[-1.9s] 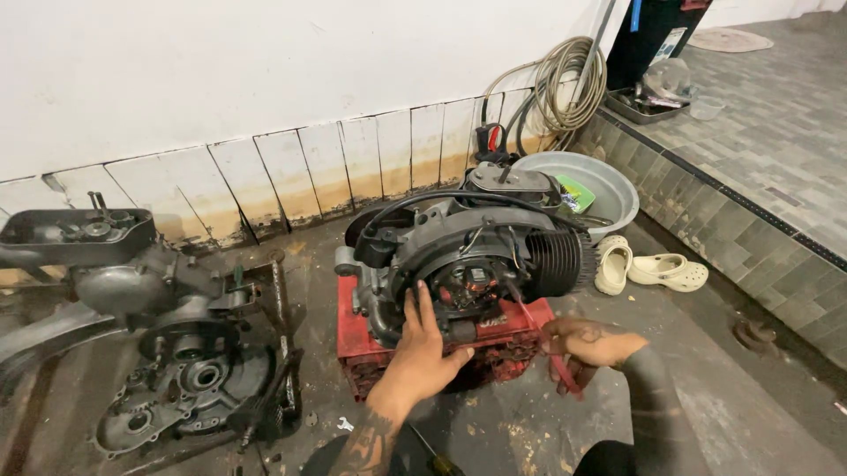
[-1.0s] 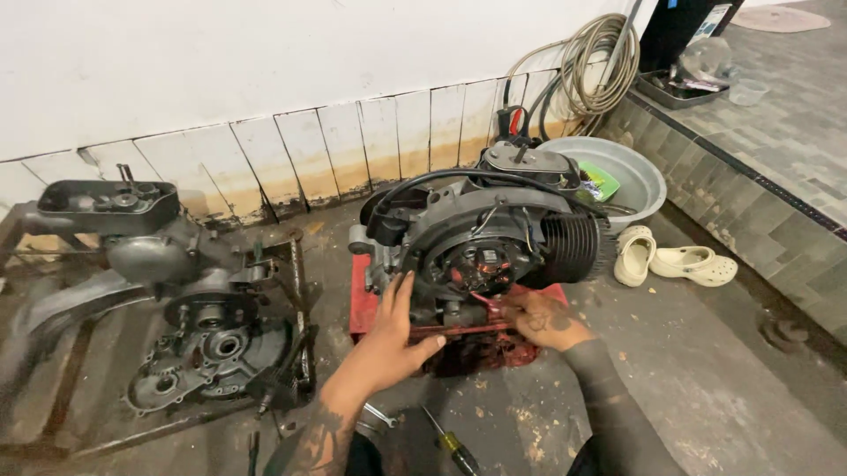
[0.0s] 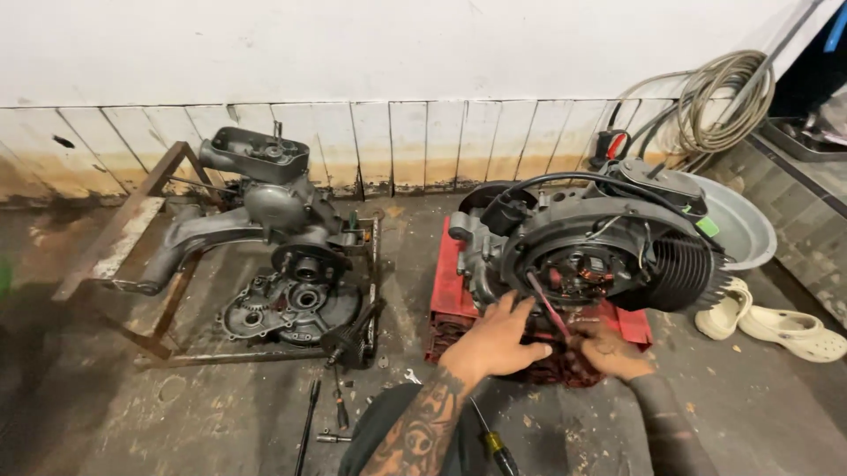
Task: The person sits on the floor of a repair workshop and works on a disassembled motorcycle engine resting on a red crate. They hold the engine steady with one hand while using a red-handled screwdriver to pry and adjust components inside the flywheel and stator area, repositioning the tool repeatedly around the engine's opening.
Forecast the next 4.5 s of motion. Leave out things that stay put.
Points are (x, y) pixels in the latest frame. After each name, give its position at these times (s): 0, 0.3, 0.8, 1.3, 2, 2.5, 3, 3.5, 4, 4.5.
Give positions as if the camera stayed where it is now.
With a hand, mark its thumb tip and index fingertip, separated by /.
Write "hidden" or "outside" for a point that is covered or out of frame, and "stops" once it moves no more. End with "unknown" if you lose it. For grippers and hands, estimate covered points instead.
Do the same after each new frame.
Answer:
red-handled toothbrush-like tool: (552, 309) (611, 328) (616, 328) (607, 329) (633, 324) (628, 325) (640, 321) (656, 313) (660, 292) (647, 349)
left hand: (548, 350)/(529, 302) (548, 356)/(530, 309) (558, 369)/(538, 324) (565, 372)/(547, 331) (565, 374)/(549, 332) (571, 376)/(554, 312) (579, 362)/(557, 291) (567, 378)/(557, 303) (543, 382)/(533, 314) (570, 323)/(557, 270)
right hand: (578, 344)/(567, 338) (638, 351)/(632, 336) (656, 345)/(640, 332) (637, 349)/(623, 340) (665, 343)/(659, 339) (659, 346)/(652, 337) (674, 338)/(666, 328) (701, 333)/(696, 336) (698, 323)/(701, 326) (652, 347)/(652, 333)

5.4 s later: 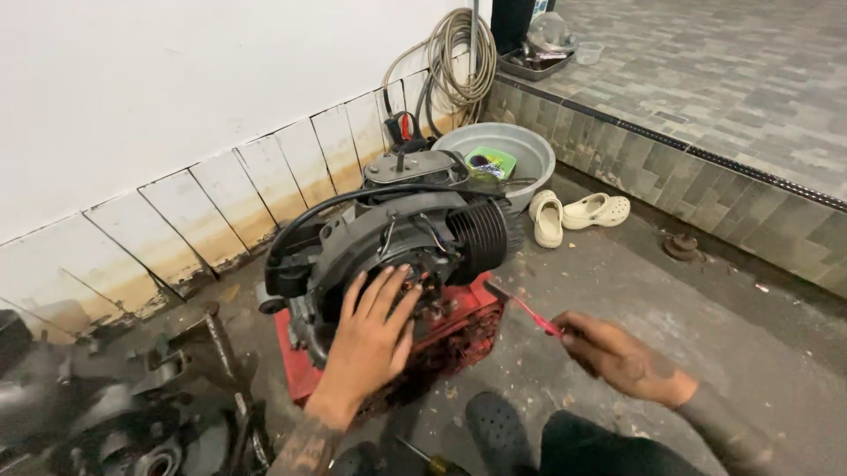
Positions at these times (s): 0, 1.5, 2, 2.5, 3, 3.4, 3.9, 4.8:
red-handled toothbrush-like tool: (527, 311) (465, 317) (460, 308) (458, 311) (457, 302) (461, 306) (464, 307) (454, 303)
left hand: (409, 326)/(415, 285) (426, 331)/(411, 284) stops
right hand: (565, 342)/(551, 344) (474, 355)/(474, 327) (464, 342)/(464, 314) (465, 346)/(465, 315) (468, 338)/(465, 312) (471, 340)/(467, 311) (471, 343)/(471, 315) (464, 324)/(459, 308)

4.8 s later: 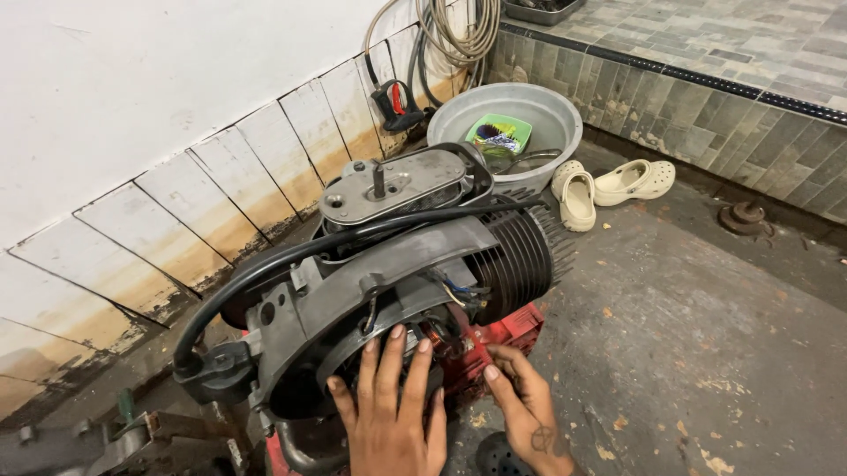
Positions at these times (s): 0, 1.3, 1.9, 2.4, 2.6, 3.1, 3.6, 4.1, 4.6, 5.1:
red-handled toothbrush-like tool: (476, 344) (476, 367) (486, 355) (484, 344) (474, 339) (471, 359) (470, 363) (486, 352) (480, 333) (459, 363)
left hand: (442, 397)/(425, 345) (453, 408)/(427, 345) (459, 412)/(429, 345) (460, 413)/(429, 344) (460, 412)/(430, 346) (461, 412)/(433, 345) (459, 411)/(431, 348) (462, 412)/(433, 346) (462, 417)/(439, 345) (402, 416)/(355, 418)
right hand: (491, 374)/(483, 349) (492, 394)/(480, 383) (494, 378)/(482, 365) (492, 375)/(485, 363) (487, 365)/(480, 351) (474, 385)/(465, 378) (472, 392)/(469, 390) (497, 373)/(489, 359) (513, 352)/(505, 333) (501, 363)/(497, 330)

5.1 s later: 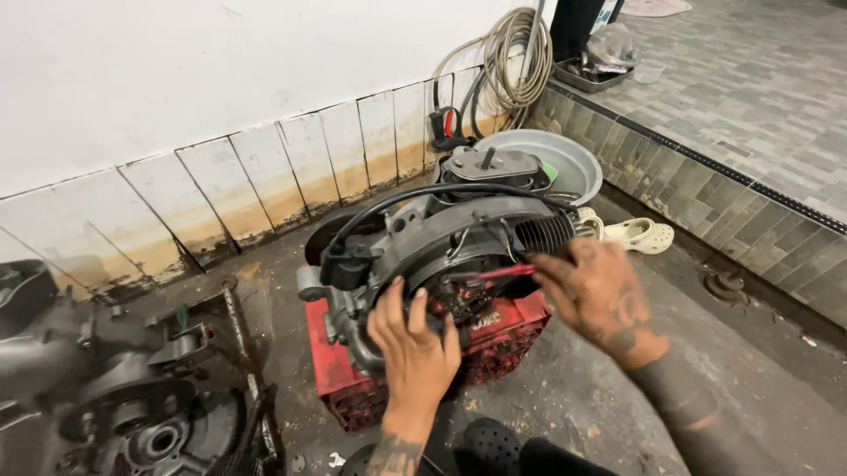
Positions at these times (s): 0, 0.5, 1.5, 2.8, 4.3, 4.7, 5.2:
red-handled toothbrush-like tool: (500, 274) (551, 243) (527, 270) (505, 274) (525, 274) (540, 270) (530, 283)
left hand: (445, 315)/(422, 293) (442, 350)/(414, 314) (408, 309)/(435, 287) (421, 312)/(434, 286) (429, 319)/(434, 284) stops
right hand: (534, 275)/(533, 253) (595, 258)/(586, 240) (551, 268)/(552, 253) (539, 279)/(535, 268) (567, 274)/(569, 264) (585, 270)/(580, 253) (563, 282)/(562, 271)

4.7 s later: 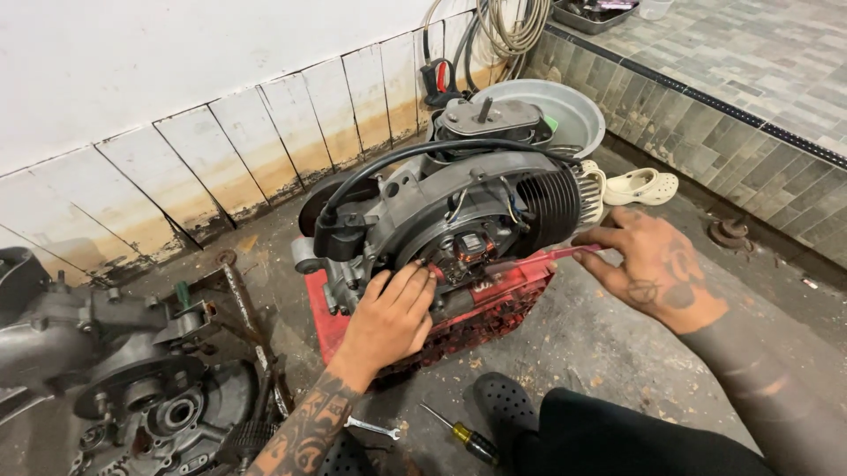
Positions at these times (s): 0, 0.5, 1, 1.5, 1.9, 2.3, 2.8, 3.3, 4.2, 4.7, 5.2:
red-handled toothbrush-like tool: (540, 258) (530, 271) (512, 265) (511, 278) (523, 271) (549, 255) (548, 253) (551, 258) (502, 278) (492, 284) (487, 294)
left hand: (428, 310)/(433, 272) (426, 307)/(436, 274) (427, 304)/(436, 273) (430, 304)/(439, 272) (433, 311)/(435, 273) (432, 310)/(434, 272) (431, 311)/(433, 272) (433, 312)/(435, 273) (433, 314)/(435, 274) (412, 326)/(425, 293) (406, 332)/(412, 306)
right hand: (585, 258)/(581, 240) (563, 270)/(562, 259) (555, 270)/(551, 262) (552, 276)/(546, 272) (564, 270)/(563, 264) (581, 254)/(578, 249) (583, 255)/(580, 246) (590, 260)/(586, 249) (550, 281)/(548, 280) (536, 285)/(534, 276) (530, 293)/(530, 288)

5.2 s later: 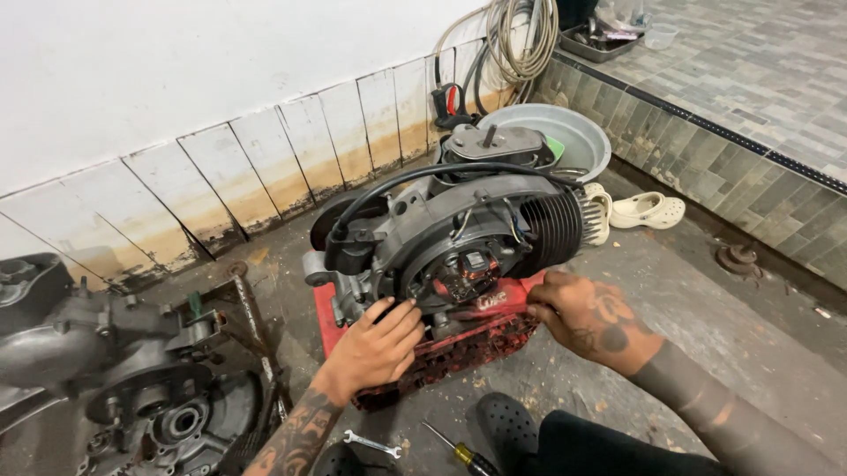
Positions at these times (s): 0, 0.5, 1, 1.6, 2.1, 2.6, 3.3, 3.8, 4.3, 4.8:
red-handled toothbrush-like tool: (494, 311) (474, 302) (529, 284) (518, 293) (552, 270) (524, 260) (523, 260) (563, 243) (559, 244) (520, 262)
left hand: (414, 345)/(420, 320) (414, 341)/(416, 324) (411, 342)/(420, 319) (412, 336)/(421, 312) (405, 279)/(423, 245) (429, 269)/(432, 241) (421, 262)/(430, 249) (436, 292)/(446, 281) (468, 300)/(487, 266) (460, 291)/(461, 266)
right hand: (535, 311)/(535, 305) (518, 308)/(519, 296) (561, 285)/(572, 281) (554, 286)/(559, 270) (583, 277)/(594, 261) (556, 266)/(573, 269) (558, 265)/(566, 260) (600, 252)/(609, 248) (596, 254)/(602, 252) (559, 268)/(565, 272)

